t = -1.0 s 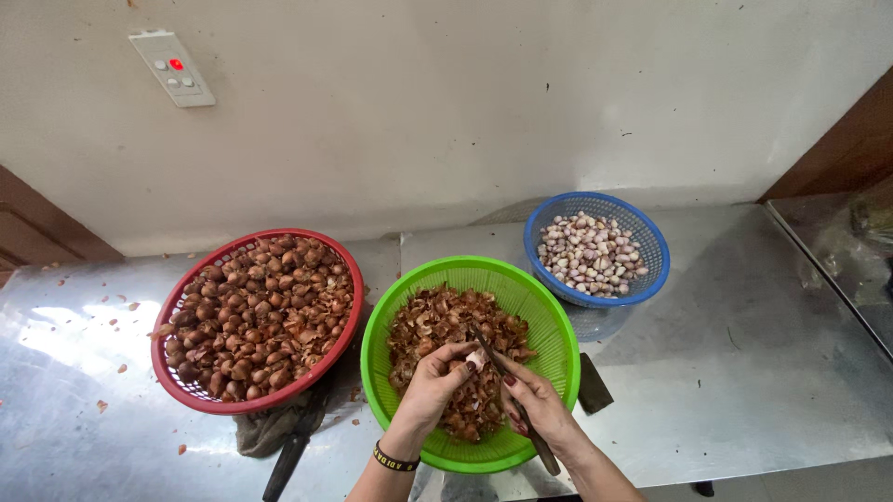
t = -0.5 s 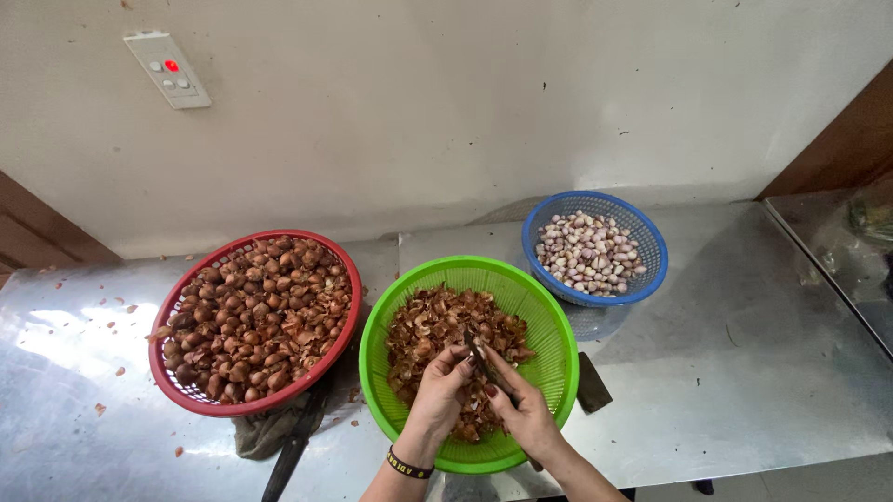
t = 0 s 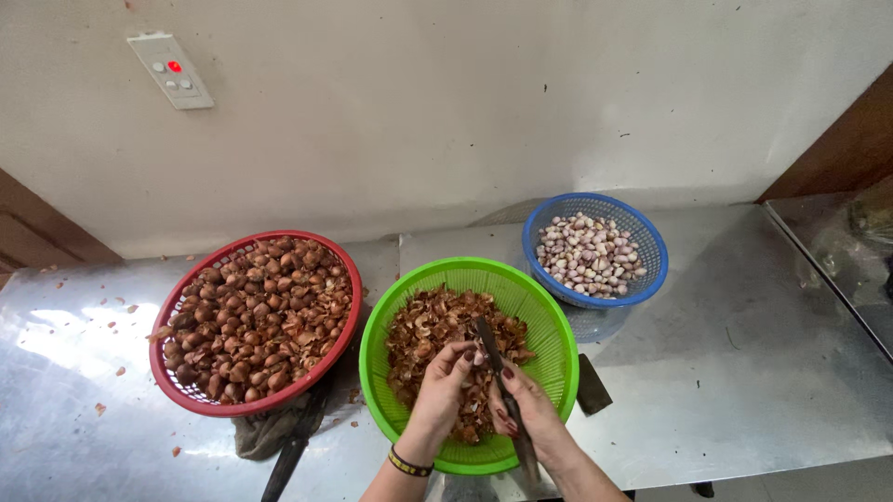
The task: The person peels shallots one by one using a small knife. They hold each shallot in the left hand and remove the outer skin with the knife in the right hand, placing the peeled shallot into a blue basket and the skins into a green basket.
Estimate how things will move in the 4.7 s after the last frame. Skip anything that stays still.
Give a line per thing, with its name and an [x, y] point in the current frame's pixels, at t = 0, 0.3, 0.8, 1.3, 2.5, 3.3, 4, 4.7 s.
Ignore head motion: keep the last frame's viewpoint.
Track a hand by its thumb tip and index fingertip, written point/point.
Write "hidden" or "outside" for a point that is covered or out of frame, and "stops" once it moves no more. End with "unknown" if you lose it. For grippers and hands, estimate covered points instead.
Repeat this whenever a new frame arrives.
small dark knife: [507, 395] [505, 402] [502, 402] [515, 397] [514, 403] [565, 323] [492, 400] [501, 396]
small shallot: hidden hidden hidden hidden hidden [440, 332] [460, 341] [464, 355]
left hand: [467, 355]/[477, 348] [465, 356]/[474, 350] [473, 363]/[475, 353] [458, 357]/[467, 346] [460, 366]/[460, 342] [450, 359]/[444, 327] [455, 363]/[464, 337] [452, 359]/[466, 338]
right hand: [507, 372]/[485, 365] [501, 378]/[485, 351] [497, 380]/[483, 352] [507, 372]/[498, 340] [504, 373]/[493, 347] [544, 293]/[546, 266] [473, 394]/[476, 350] [498, 366]/[493, 399]

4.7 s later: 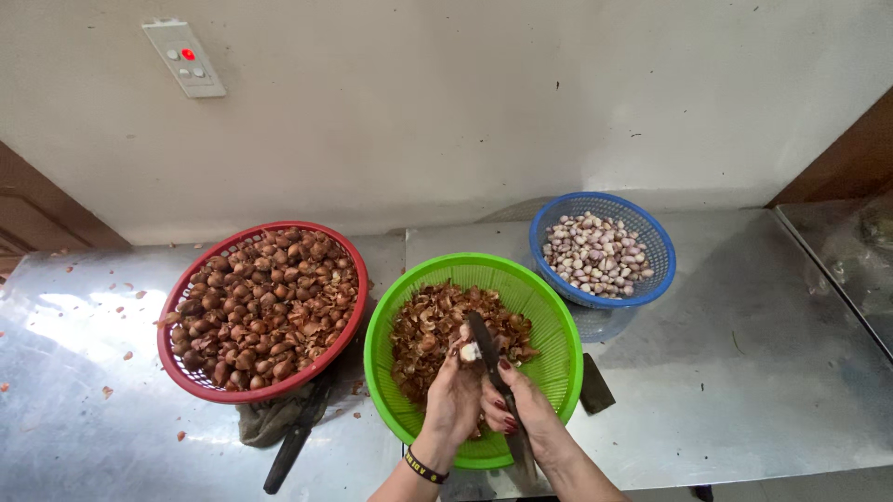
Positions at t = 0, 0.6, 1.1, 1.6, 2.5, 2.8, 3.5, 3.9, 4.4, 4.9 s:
small dark knife: [505, 393] [516, 383] [504, 404] [499, 398] [507, 409] [503, 406] [495, 398] [506, 398] [506, 379] [619, 283]
left hand: [457, 355]/[471, 335] [458, 351]/[457, 338] [457, 359]/[460, 343] [459, 359]/[467, 343] [464, 369]/[467, 359] [462, 365]/[466, 351] [466, 366]/[465, 351] [450, 355]/[466, 350] [476, 365]/[455, 334] [301, 328]/[295, 319]
right hand: [503, 363]/[496, 396] [513, 357]/[501, 366] [488, 385]/[481, 347] [495, 381]/[484, 350] [500, 382]/[478, 360] [496, 381]/[478, 360] [480, 392]/[485, 348] [502, 372]/[485, 363] [487, 384]/[490, 345] [587, 249]/[616, 214]

